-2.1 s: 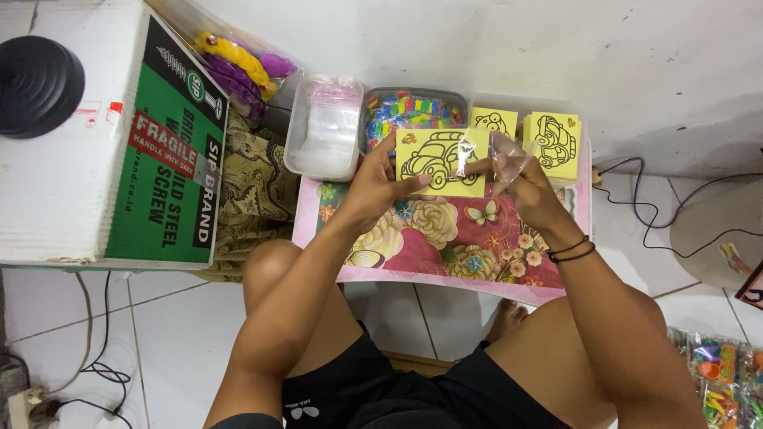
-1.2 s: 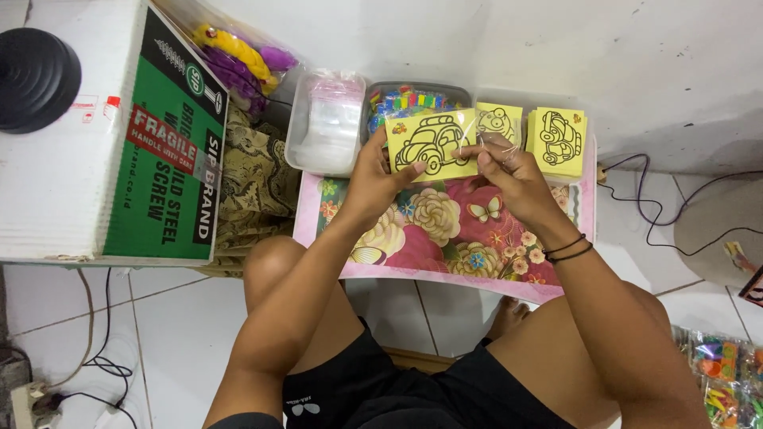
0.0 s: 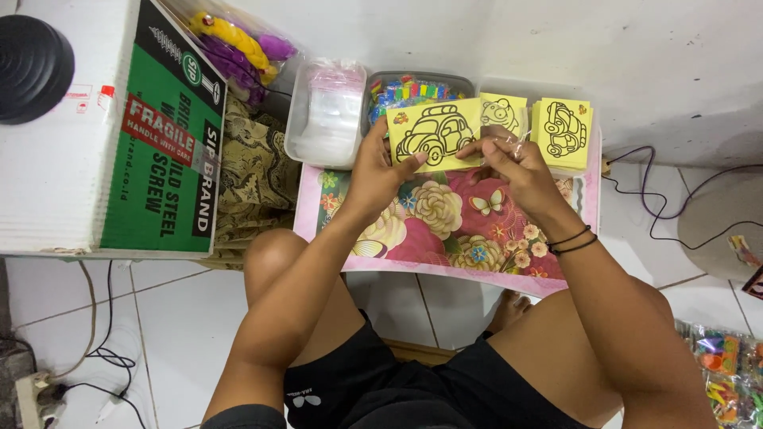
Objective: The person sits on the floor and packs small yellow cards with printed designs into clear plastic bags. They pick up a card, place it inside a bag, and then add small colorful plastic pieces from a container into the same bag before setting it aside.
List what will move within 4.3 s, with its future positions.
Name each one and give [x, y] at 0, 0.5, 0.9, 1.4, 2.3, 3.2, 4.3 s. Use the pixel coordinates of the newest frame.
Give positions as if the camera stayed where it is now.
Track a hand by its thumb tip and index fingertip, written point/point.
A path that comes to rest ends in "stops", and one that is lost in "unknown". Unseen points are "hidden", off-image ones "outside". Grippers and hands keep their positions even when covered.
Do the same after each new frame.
yellow car card in clear plastic bag: [435, 136] [436, 135] [441, 136] [442, 139] [388, 99] [396, 104] [424, 135]
left hand: [424, 152]/[409, 115] [427, 154]/[409, 115] [424, 146]/[417, 116] [426, 160]/[417, 118] [373, 125]/[359, 92] [382, 129]/[373, 92] [402, 152]/[400, 113]
right hand: [488, 144]/[462, 155] [504, 136]/[461, 149] [511, 132]/[473, 143] [504, 139]/[466, 147] [449, 177]/[440, 161] [438, 162]/[438, 153] [545, 115]/[546, 107]

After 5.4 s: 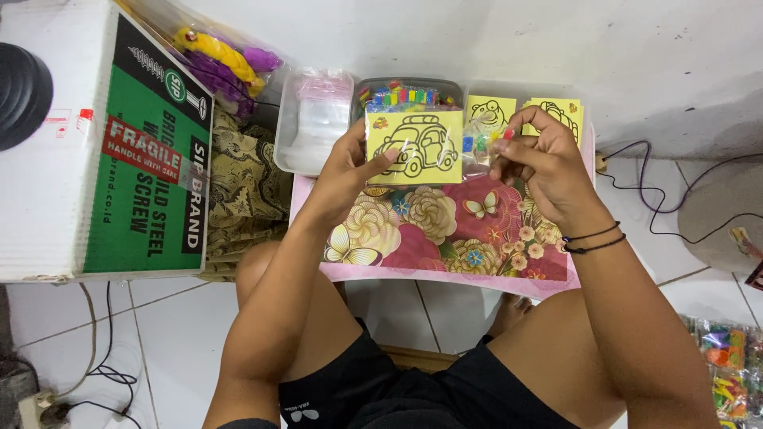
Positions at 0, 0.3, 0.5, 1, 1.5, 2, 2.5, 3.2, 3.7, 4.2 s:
yellow car card in clear plastic bag: [415, 147] [413, 146] [417, 148] [417, 150] [432, 160] [443, 168] [445, 176] [446, 185] [457, 213] [451, 215]
small packet of colorful pieces: [488, 139] [491, 140] [486, 147] [486, 146] [473, 153] [461, 161] [462, 167] [464, 180] [465, 205] [452, 201]
left hand: [395, 153]/[395, 119] [393, 149]/[392, 118] [397, 151]/[398, 122] [395, 151]/[395, 121] [411, 164]/[409, 131] [423, 170]/[419, 134] [408, 151]/[412, 143] [408, 161]/[412, 142] [443, 218]/[447, 204] [434, 216]/[449, 193]
right hand: [503, 144]/[511, 130] [505, 147]/[511, 127] [499, 152]/[502, 132] [503, 151]/[508, 128] [489, 153]/[496, 153] [471, 166]/[471, 145] [472, 170]/[476, 159] [474, 168]/[469, 143] [464, 183]/[459, 161] [473, 193]/[469, 186]

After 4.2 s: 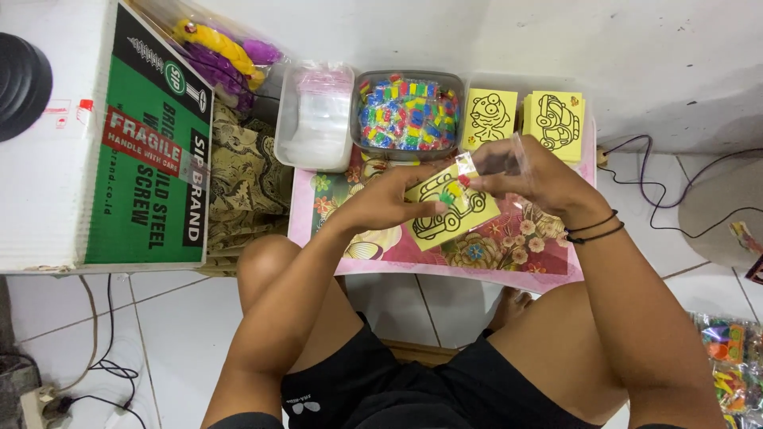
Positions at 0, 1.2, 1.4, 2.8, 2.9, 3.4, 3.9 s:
yellow car card in clear plastic bag: [452, 206] [457, 190] [449, 162] [458, 168] [452, 165] [452, 170] [438, 163]
small packet of colorful pieces: [453, 192] [435, 181] [424, 169] [442, 184] [436, 182] [436, 192] [424, 183]
left hand: [435, 207]/[451, 184] [443, 198]/[453, 179] [441, 176]/[441, 150] [426, 151]/[424, 146] [423, 146]/[422, 147] [414, 152]/[411, 125] [403, 142]/[400, 123]
right hand: [475, 184]/[471, 177] [501, 118]/[478, 122] [578, 85]/[523, 79] [472, 141]/[479, 137] [476, 140]/[480, 144] [478, 137]/[485, 113] [469, 163]/[466, 147]

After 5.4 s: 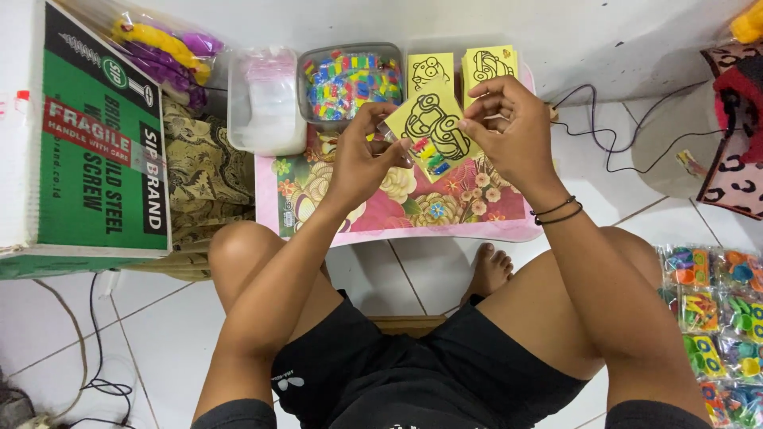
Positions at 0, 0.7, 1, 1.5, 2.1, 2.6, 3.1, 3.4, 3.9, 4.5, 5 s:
yellow car card in clear plastic bag: [434, 131] [424, 127] [417, 129] [423, 119] [619, 79] [587, 193] [566, 184] [570, 179] [573, 176] [573, 174] [573, 170]
small packet of colorful pieces: [430, 157] [417, 156] [412, 157] [418, 143] [595, 96] [577, 203] [558, 194] hidden hidden hidden hidden
left hand: [408, 143]/[397, 112] [394, 138]/[387, 116] [390, 140]/[383, 119] [388, 134]/[378, 114] [397, 136]/[391, 115] [406, 146]/[407, 130] [392, 153]/[393, 139] [394, 153]/[393, 142] [396, 153]/[396, 139] [401, 155]/[403, 142] [406, 152]/[408, 138]
right hand: [463, 128]/[472, 98] [460, 121]/[467, 95] [455, 117]/[453, 69] [443, 99]/[451, 76] [661, 58]/[664, 50] [599, 195]/[602, 176] [579, 187]/[581, 175] [550, 189]/[561, 177] [545, 187]/[552, 170] [543, 185]/[551, 166] [555, 181]/[572, 161]

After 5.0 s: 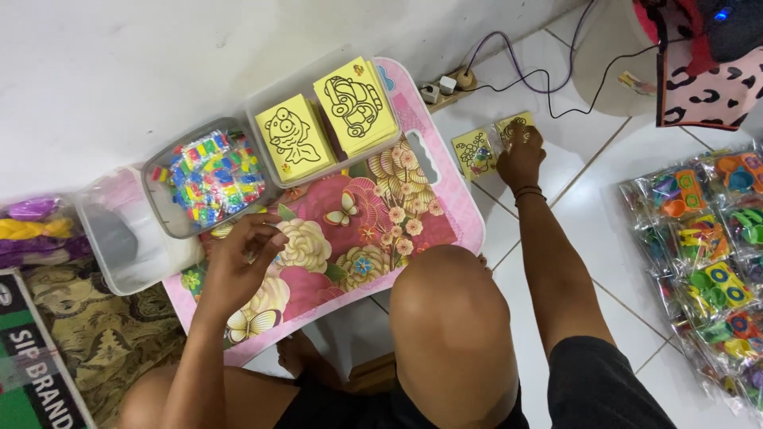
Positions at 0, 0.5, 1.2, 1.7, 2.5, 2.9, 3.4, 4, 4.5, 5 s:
yellow car card in clear plastic bag: [517, 133] [485, 159] stops
empty clear plastic bag: hidden hidden hidden [164, 189] [157, 207] [140, 215] [67, 178] [187, 190] [141, 209] [178, 225]
left hand: [282, 240]/[280, 222] [268, 249]/[271, 235] [266, 258]/[266, 249] [272, 253]/[277, 250] [284, 255]/[282, 250] [277, 263]/[273, 256] [222, 233]/[233, 233] [14, 237]/[115, 166] [113, 216]/[124, 195] [185, 249]/[191, 237]
right hand: [504, 152]/[512, 125] [506, 126]/[525, 78] [208, 192]/[146, 161] [192, 219]/[191, 205] [173, 228]/[188, 223] [154, 220]/[161, 218] [98, 174]/[100, 182] [218, 192]/[206, 168] [218, 260]/[185, 215] [190, 211]/[197, 207]

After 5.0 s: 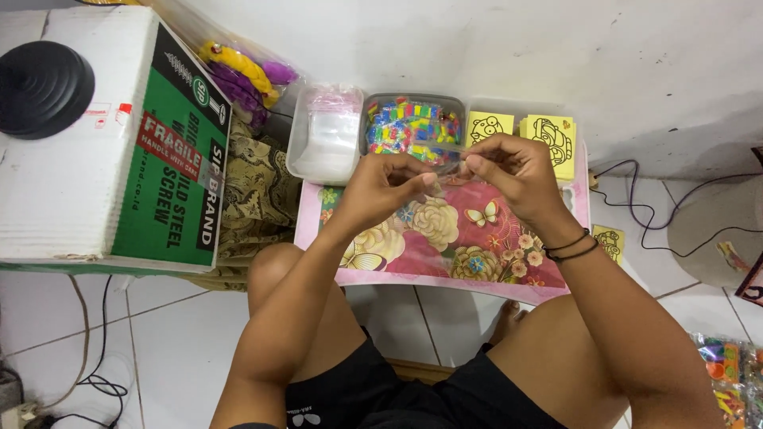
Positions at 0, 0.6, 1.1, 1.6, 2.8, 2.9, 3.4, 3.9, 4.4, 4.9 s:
empty clear plastic bag: [439, 163] [444, 172] [444, 170] [451, 186] [449, 191] [448, 194] [450, 206] stops
left hand: [429, 182]/[433, 176] [438, 188]/[428, 179] [446, 196]/[434, 177] [438, 190]/[436, 204] [433, 210]/[431, 194] [434, 213]/[432, 196] [443, 233]/[444, 197] [446, 237]/[451, 193] [438, 229]/[451, 177] [441, 229]/[461, 175]
right hand: [466, 160]/[463, 159] [463, 169]/[462, 147] [459, 167]/[466, 163] [476, 160]/[481, 159] [463, 212]/[447, 198] [457, 217]/[445, 201] [449, 241]/[441, 220] [434, 245]/[430, 220] [438, 238]/[429, 206] [446, 230]/[429, 209]

